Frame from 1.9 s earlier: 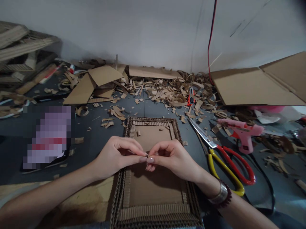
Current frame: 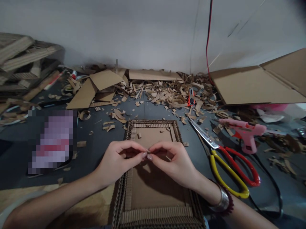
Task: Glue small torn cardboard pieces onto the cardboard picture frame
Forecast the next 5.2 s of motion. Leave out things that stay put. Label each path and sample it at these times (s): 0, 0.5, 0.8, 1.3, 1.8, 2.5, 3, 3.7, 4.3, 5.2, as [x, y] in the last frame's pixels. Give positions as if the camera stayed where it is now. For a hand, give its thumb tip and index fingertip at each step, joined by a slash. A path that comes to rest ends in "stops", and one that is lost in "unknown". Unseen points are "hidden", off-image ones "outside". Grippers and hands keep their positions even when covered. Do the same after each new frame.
left hand: [146, 155]/[147, 154] [146, 157]/[146, 156] [144, 156]/[143, 156] [143, 157]/[142, 156] [140, 157]/[144, 161] [142, 157]/[145, 160] [143, 154]/[144, 152] [144, 154]/[146, 153] [143, 154]/[143, 157] [143, 153]/[151, 153]

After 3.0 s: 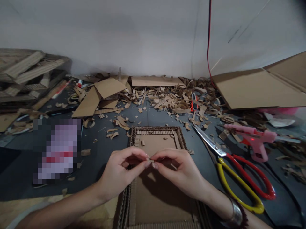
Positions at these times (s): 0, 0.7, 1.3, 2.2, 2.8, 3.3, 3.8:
left hand: [148, 164]/[149, 162] [149, 164]/[151, 163] [147, 164]/[147, 168] [148, 162]/[156, 163] [150, 163]/[157, 159] [153, 163]/[155, 160] [152, 164]/[153, 162]
right hand: [153, 164]/[149, 164] [153, 164]/[150, 167] [152, 164]/[149, 164] [154, 162]/[151, 166] [152, 158]/[149, 161] [154, 156]/[152, 161] [149, 166]/[151, 164]

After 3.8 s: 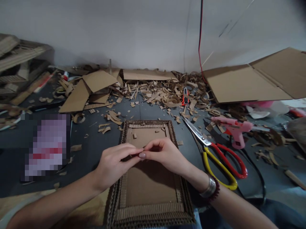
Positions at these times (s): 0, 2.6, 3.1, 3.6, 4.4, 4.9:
small rolled cardboard piece: [143, 153] [138, 152] [138, 150] [137, 148] [136, 148] [135, 146]
pink hot glue gun: [234, 127] [234, 127] [234, 127] [234, 127] [185, 137] [172, 142]
left hand: [143, 155]/[143, 153] [139, 157]/[141, 153] [138, 155]/[140, 153] [136, 151]/[139, 149] [136, 150]/[138, 147] [135, 150]/[137, 144]

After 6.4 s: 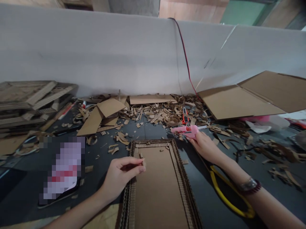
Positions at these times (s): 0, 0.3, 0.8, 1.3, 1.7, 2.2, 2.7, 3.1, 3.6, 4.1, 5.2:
small rolled cardboard piece: [144, 163] [144, 164] [145, 167] [146, 169] [147, 171] [149, 176] [149, 177] [150, 179] [151, 181] [150, 178] [148, 177]
left hand: [144, 168]/[145, 162] [145, 169]/[145, 163] [146, 172]/[145, 166] [146, 174]/[149, 170] [147, 175]/[150, 171] [150, 181]/[153, 177] [149, 182]/[152, 177] [151, 184]/[153, 180] [152, 186]/[153, 182] [151, 182]/[152, 178] [150, 181]/[148, 178]
right hand: [188, 137]/[185, 133] [187, 135]/[187, 128] [174, 156]/[171, 159] [148, 170]/[147, 172] [148, 171]/[147, 176] [148, 179]/[147, 179] [150, 176]/[148, 181] [149, 177]/[150, 183] [149, 180]/[149, 184] [151, 179]/[149, 182] [149, 180]/[147, 182]

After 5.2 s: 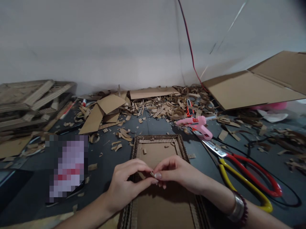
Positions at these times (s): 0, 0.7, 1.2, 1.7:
small rolled cardboard piece: [153, 174] [154, 168] stops
left hand: [156, 178]/[153, 175] [151, 169]/[153, 171] [151, 168]/[152, 173] [152, 170]/[148, 178]
right hand: [154, 178]/[152, 179] [154, 171]/[153, 169] [156, 168]/[153, 171] [160, 166]/[159, 170]

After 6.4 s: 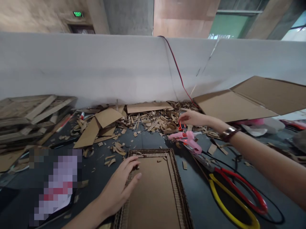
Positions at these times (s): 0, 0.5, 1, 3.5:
right hand: [182, 120]/[180, 123] [169, 123]/[169, 121] [184, 96]/[180, 97] [186, 211]/[177, 228]

